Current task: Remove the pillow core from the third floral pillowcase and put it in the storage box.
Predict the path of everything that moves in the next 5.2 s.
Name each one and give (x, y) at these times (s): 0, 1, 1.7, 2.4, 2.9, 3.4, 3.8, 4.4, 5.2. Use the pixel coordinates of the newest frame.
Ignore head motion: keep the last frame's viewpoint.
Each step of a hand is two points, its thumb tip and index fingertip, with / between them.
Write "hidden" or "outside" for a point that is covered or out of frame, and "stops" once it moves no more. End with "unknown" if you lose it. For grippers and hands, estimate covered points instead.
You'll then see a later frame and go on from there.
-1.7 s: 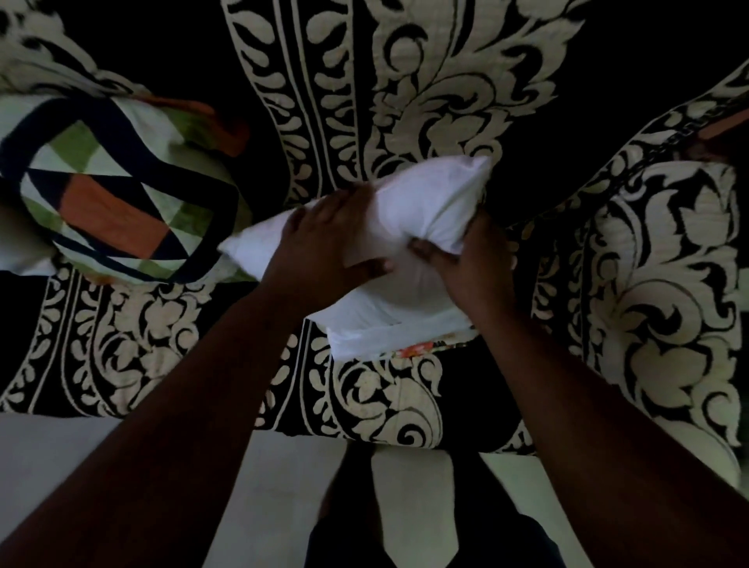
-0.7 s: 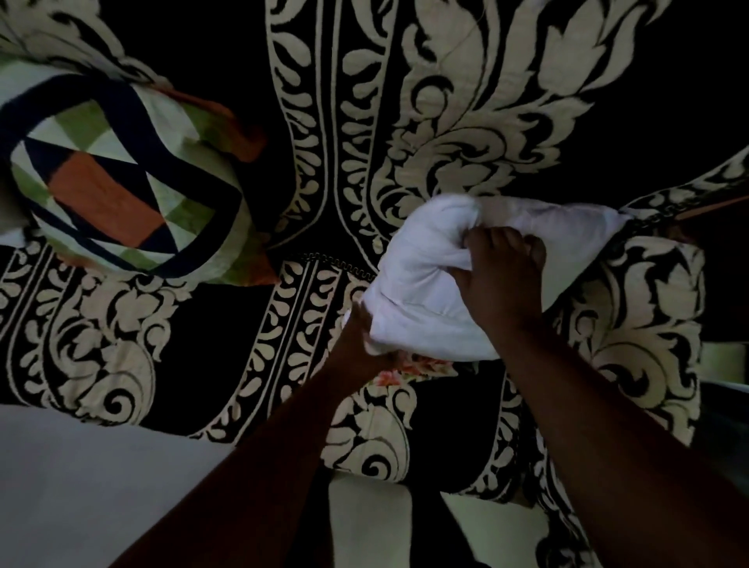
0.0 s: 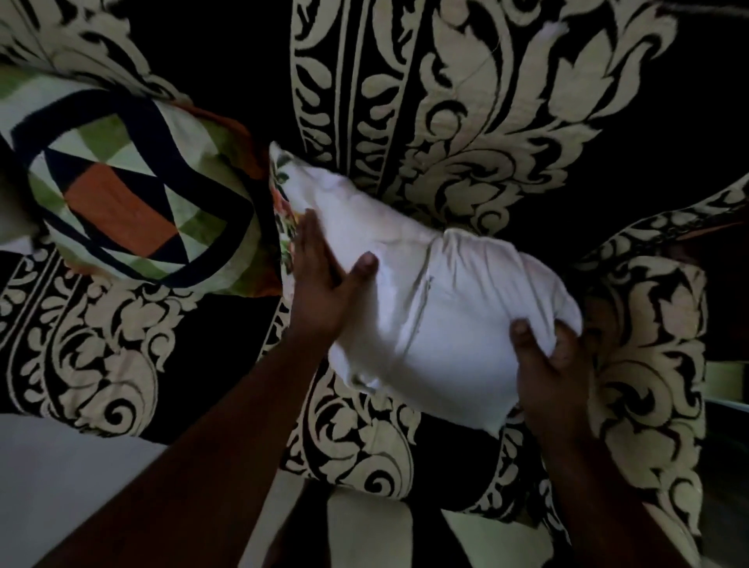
white pillow core: (456, 322) (454, 375) (492, 318) (497, 314) stops
white floral pillowcase: (322, 275) (356, 338) (367, 383) (329, 528) outside hidden hidden hidden hidden
left hand: (368, 251)/(311, 213) (339, 268)/(333, 284) (373, 387)/(359, 381) outside/(292, 538) unknown
right hand: (515, 315)/(522, 321) (437, 389)/(486, 338) (503, 303)/(551, 268) outside/(429, 440) outside unknown

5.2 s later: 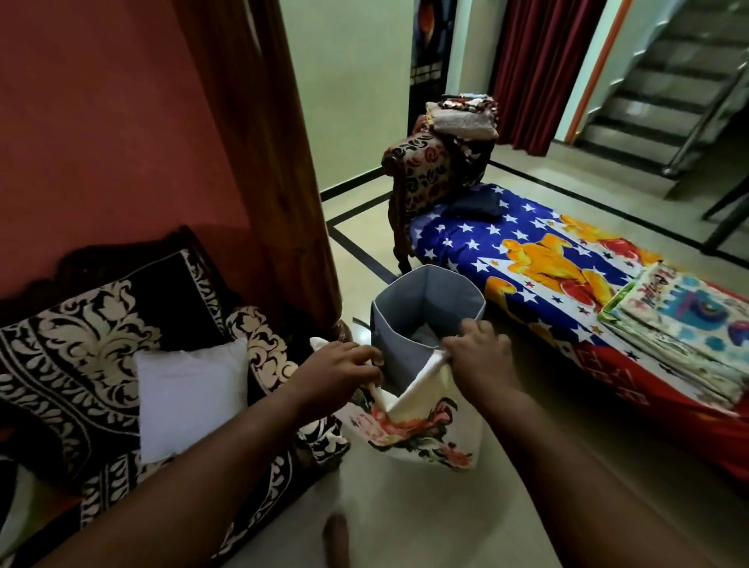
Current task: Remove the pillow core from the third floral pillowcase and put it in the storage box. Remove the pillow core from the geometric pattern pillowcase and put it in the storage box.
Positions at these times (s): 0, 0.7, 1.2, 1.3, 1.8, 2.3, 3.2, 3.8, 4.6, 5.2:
white floral pillowcase: (412, 419) (395, 317) (434, 279) (443, 269) (449, 251) (438, 274) hidden hidden hidden hidden
left hand: (359, 387)/(375, 381) (405, 282)/(407, 272) (420, 256)/(422, 252) (425, 249)/(426, 247) (438, 256)/(436, 253) (411, 254)/(398, 261) (116, 504)/(110, 506) outside outside outside
right hand: (449, 357)/(439, 342) (418, 269)/(426, 271) (456, 258)/(457, 257) (462, 250)/(462, 249) (462, 259)/(462, 258) (439, 252)/(440, 254) (186, 415)/(187, 402) outside outside outside

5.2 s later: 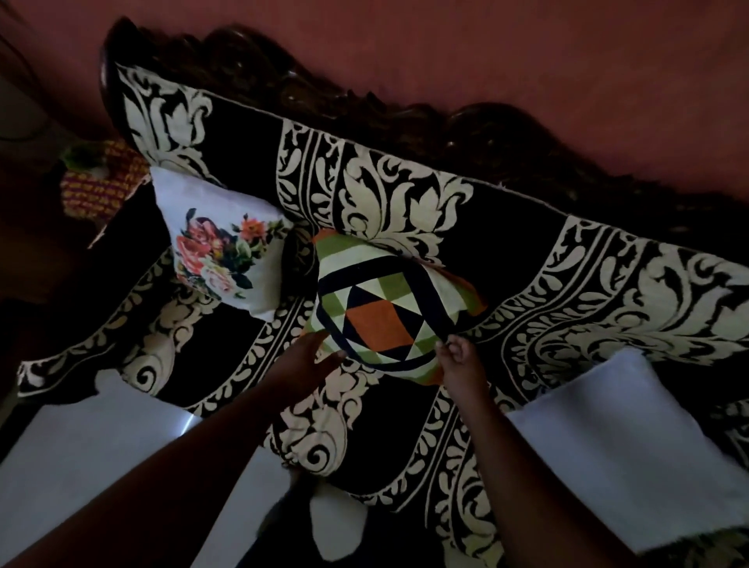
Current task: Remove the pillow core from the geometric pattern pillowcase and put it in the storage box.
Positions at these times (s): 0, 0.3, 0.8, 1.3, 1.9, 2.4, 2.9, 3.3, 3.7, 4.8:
geometric pattern pillowcase: (386, 314) (387, 311) (376, 310) (368, 323) (382, 352) (382, 362) (369, 361) (368, 371) (355, 360) (330, 344)
white pillow core: hidden hidden hidden (334, 267) (334, 267) (364, 300) (362, 301) (367, 319) (373, 315) (404, 357)
left hand: (348, 349)/(337, 330) (354, 323)/(343, 294) (346, 310)/(346, 301) (345, 347)/(339, 334) (365, 356)/(371, 345) (383, 323)/(378, 321) (387, 307)/(386, 302) (392, 334)/(404, 321) (352, 291)/(322, 257) (314, 326)/(308, 332)
right hand: (437, 340)/(445, 338) (439, 299)/(472, 299) (399, 341)/(406, 346) (396, 339)/(417, 332) (411, 381)/(435, 351) (424, 348)/(431, 358) (434, 381)/(431, 378) (449, 354)/(458, 341) (411, 346)/(425, 333) (409, 354)/(436, 352)

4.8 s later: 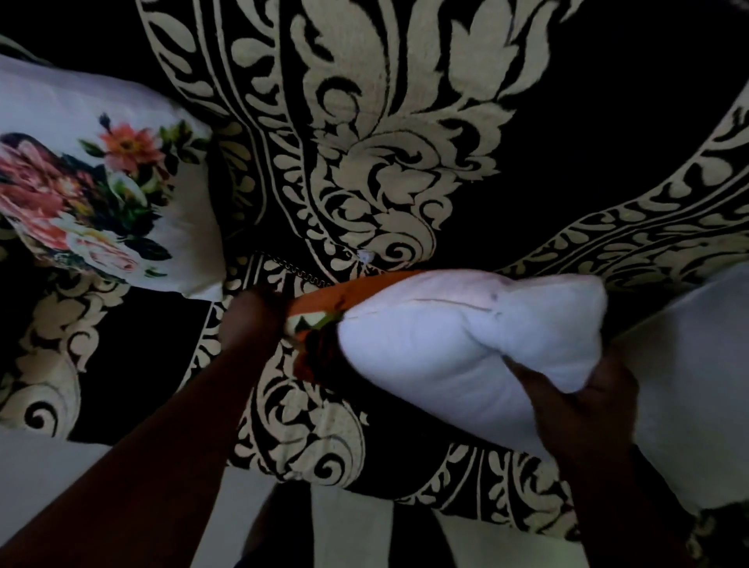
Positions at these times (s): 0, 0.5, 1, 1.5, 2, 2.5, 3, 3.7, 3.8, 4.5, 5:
geometric pattern pillowcase: (322, 328) (366, 363) (423, 376) (425, 402) (352, 389) (242, 488) hidden hidden hidden hidden hidden
white pillow core: (474, 345) (484, 351) (512, 268) (516, 314) (482, 296) (483, 288) stops
left hand: (288, 301)/(280, 312) (357, 253)/(355, 264) (386, 284)/(386, 299) (379, 333)/(372, 356) (280, 384)/(277, 390) (277, 410)/(264, 385) outside unknown
right hand: (511, 353)/(539, 331) (540, 337)/(557, 307) (424, 332)/(441, 256) (482, 300)/(510, 309) (541, 249)/(554, 263) (366, 426)/(415, 332) outside unknown

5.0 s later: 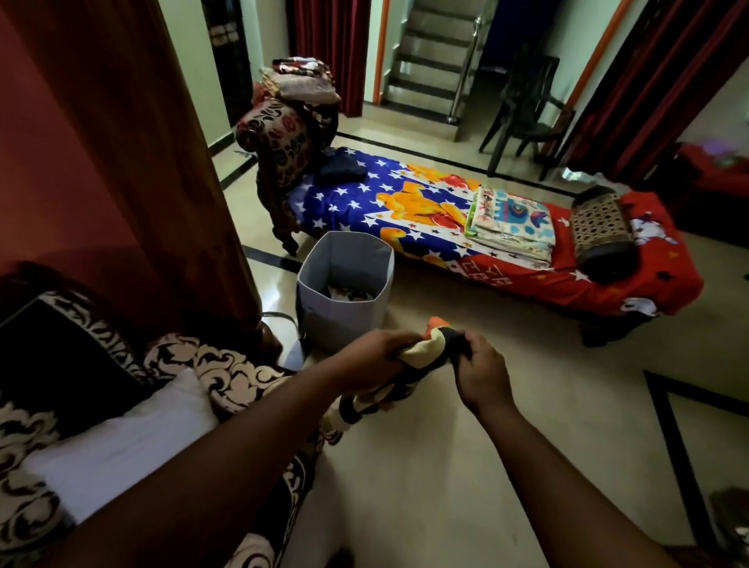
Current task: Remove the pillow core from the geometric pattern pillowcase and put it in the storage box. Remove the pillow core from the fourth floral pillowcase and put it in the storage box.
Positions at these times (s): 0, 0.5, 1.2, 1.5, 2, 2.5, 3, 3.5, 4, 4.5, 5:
geometric pattern pillowcase: (404, 369) (421, 324) (403, 238) (386, 232) (365, 210) (373, 221) (391, 225) hidden hidden hidden hidden
left hand: (410, 361)/(426, 340) (401, 295)/(410, 275) (379, 235)/(381, 230) (361, 221)/(365, 217) (354, 211)/(356, 211) (363, 215)/(348, 222) (353, 216)/(333, 228) (412, 262)/(371, 305) (489, 459)/(459, 521) outside outside
right hand: (454, 346)/(446, 335) (443, 263)/(434, 270) (422, 225)/(420, 219) (405, 212)/(400, 205) (383, 205)/(375, 200) (371, 211)/(366, 212) (354, 214)/(342, 213) (367, 265)/(346, 266) (407, 398)/(369, 403) outside outside

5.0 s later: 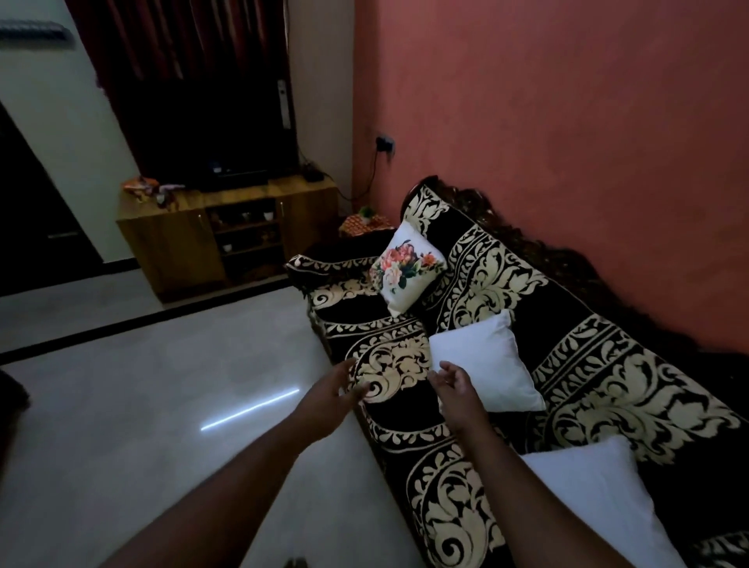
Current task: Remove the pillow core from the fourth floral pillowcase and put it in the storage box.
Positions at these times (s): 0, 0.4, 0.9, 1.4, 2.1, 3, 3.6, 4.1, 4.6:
pillow in floral pillowcase: (405, 268) (405, 268) (405, 268) (405, 268) (407, 269) (378, 274) (355, 215) (330, 209) (327, 218)
left hand: (367, 384)/(355, 359) (349, 300)/(353, 288) (347, 252)/(343, 246) (341, 227)/(341, 230) (375, 227)/(373, 231) (377, 245)/(375, 247) (342, 173)/(345, 177) (323, 171)/(320, 185) (324, 185)/(314, 191)
right hand: (428, 375)/(435, 368) (407, 305)/(417, 304) (394, 267)/(403, 268) (389, 250)/(400, 254) (415, 249)/(426, 251) (391, 268)/(392, 262) (340, 181)/(346, 174) (320, 190)/(323, 184) (331, 193)/(332, 191)

